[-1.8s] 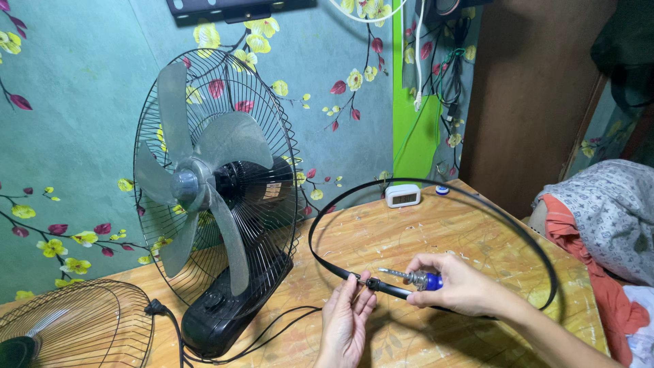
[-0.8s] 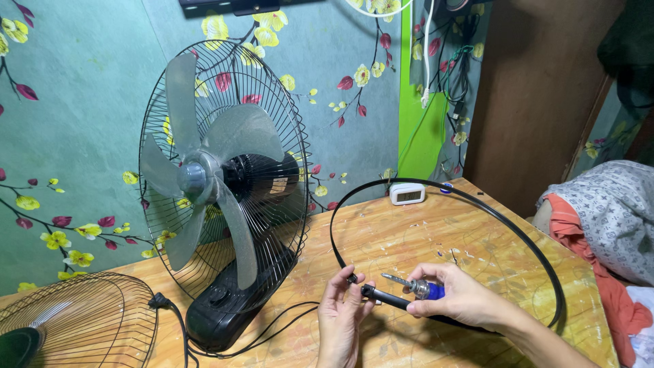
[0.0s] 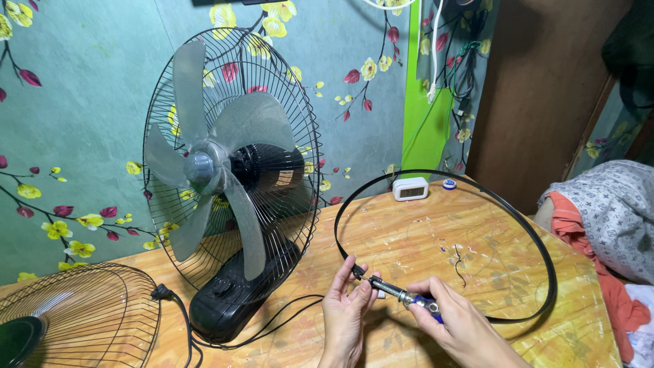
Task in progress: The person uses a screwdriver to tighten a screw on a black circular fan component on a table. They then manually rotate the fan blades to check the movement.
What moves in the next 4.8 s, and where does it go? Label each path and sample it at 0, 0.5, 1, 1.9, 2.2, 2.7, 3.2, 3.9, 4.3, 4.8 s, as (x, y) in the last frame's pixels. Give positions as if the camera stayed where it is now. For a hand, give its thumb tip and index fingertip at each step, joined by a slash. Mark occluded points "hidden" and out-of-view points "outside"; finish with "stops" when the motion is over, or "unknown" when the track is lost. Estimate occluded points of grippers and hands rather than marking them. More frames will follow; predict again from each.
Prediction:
black fan guard ring: (445, 246) (444, 246) (442, 246) (432, 231) (436, 239) (432, 233) (432, 232) (430, 231) (429, 228) (430, 235)
left hand: (367, 283)/(353, 257) (365, 283)/(347, 258) (366, 284)/(346, 258) (369, 287)/(344, 262) (372, 288)/(347, 264) (363, 284)/(338, 262) stops
right hand: (415, 310)/(415, 290) (410, 301)/(405, 287) (408, 298)/(404, 289) (414, 307)/(415, 292) (427, 313)/(419, 286) (417, 291)/(407, 277) (418, 308)/(424, 288) (414, 308)/(417, 280) (418, 293)/(408, 275) (413, 306)/(421, 279)

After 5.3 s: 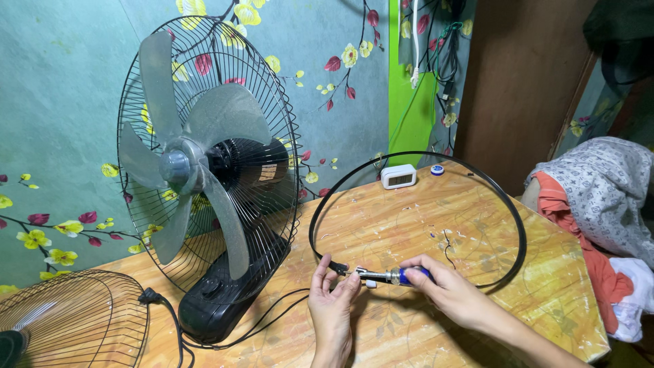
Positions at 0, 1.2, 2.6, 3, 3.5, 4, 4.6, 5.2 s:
right hand: (410, 276)/(404, 273) (408, 307)/(412, 279) (408, 272)/(405, 262) (401, 298)/(401, 255) (405, 275)/(399, 263) (406, 273)/(400, 256) (397, 285)/(393, 241) (395, 294)/(388, 249)

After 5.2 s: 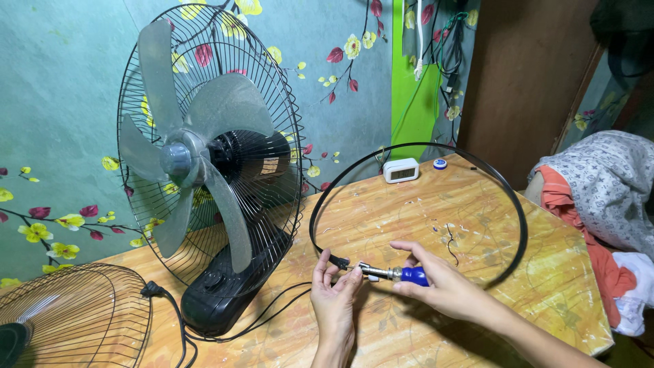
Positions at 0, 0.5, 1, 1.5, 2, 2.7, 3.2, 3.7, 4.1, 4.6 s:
right hand: (397, 288)/(390, 243) (399, 280)/(385, 249) (390, 287)/(395, 239) (400, 283)/(391, 235) (402, 284)/(388, 247) (395, 280)/(394, 240) (395, 266)/(384, 243) (395, 261)/(386, 248) (387, 281)/(379, 240) (387, 280)/(375, 244)

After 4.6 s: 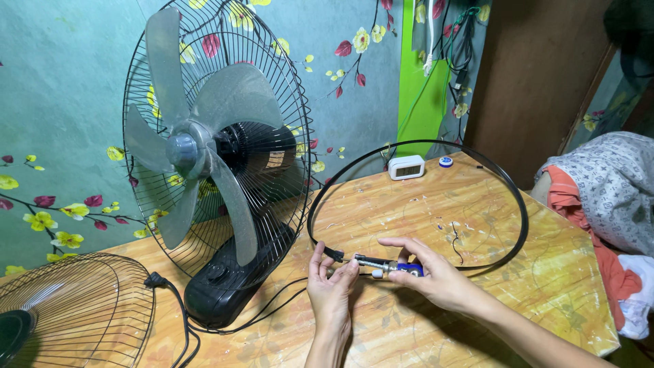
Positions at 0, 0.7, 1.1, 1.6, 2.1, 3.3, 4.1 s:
right hand: (391, 276)/(380, 240) (390, 284)/(385, 236) (390, 281)/(385, 243) (389, 267)/(384, 238) (385, 286)/(383, 236) (393, 283)/(384, 239) (397, 262)/(386, 242)

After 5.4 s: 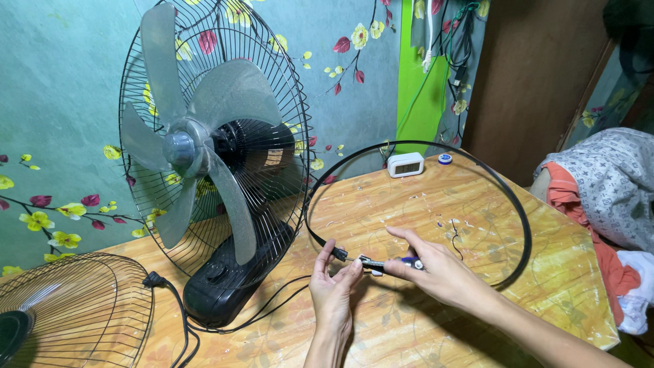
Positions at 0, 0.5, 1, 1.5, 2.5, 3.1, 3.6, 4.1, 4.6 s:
black fan guard ring: (418, 216) (414, 208) (415, 208) (415, 207) (425, 213) (430, 220) (437, 220) (442, 219) (445, 221)
blue-handled screwdriver: (402, 265) (395, 266) (393, 268) (395, 271) (409, 265) (410, 224) (416, 225) stops
small metal screw: hidden hidden hidden hidden hidden hidden hidden (369, 270) (404, 248)
left hand: (359, 264)/(332, 242) (356, 263)/(327, 243) (357, 264)/(329, 242) (356, 265)/(329, 244) (349, 265)/(328, 248) (351, 264)/(328, 249) (348, 266)/(344, 257) (353, 272)/(353, 270) (367, 276)/(363, 264)
right hand: (388, 267)/(390, 231) (391, 271)/(386, 228) (390, 271)/(383, 238) (392, 260)/(385, 239) (404, 273)/(399, 257) (403, 229)/(411, 212) (373, 280)/(373, 266) (376, 278)/(376, 267) (373, 287)/(375, 278)

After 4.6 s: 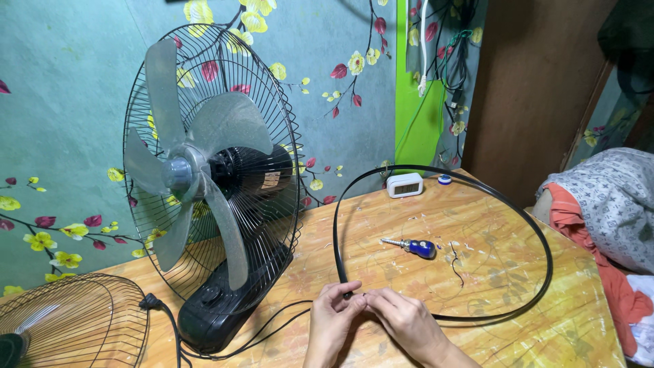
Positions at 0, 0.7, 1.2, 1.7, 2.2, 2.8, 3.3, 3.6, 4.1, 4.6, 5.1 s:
black fan guard ring: (442, 243) (435, 245) (443, 247) (448, 260) (422, 261) (416, 271) (453, 273) (460, 271) (444, 253) (448, 264) (430, 247)
small metal screw: (400, 271) (440, 246) (441, 246) (441, 246) (441, 246) (441, 246) (441, 246) (441, 246) (441, 246) hidden hidden
left hand: (363, 299)/(360, 286) (351, 291)/(343, 277) (345, 288)/(340, 269) (340, 286)/(333, 269) (320, 285)/(336, 278) (300, 289)/(319, 280) (291, 289)/(315, 274) (414, 365)/(409, 341) (368, 317)/(375, 304) (349, 328)/(365, 303) (176, 278)/(169, 265)
right hand: (369, 312)/(371, 302) (443, 241)/(450, 238) (375, 284)/(374, 280) (336, 272)/(338, 261) (332, 286)/(332, 275) (341, 283)/(342, 272) (332, 291)/(330, 281) (432, 241)/(431, 232) (461, 245)/(458, 236) (441, 238)/(440, 226) (331, 246)/(332, 222)

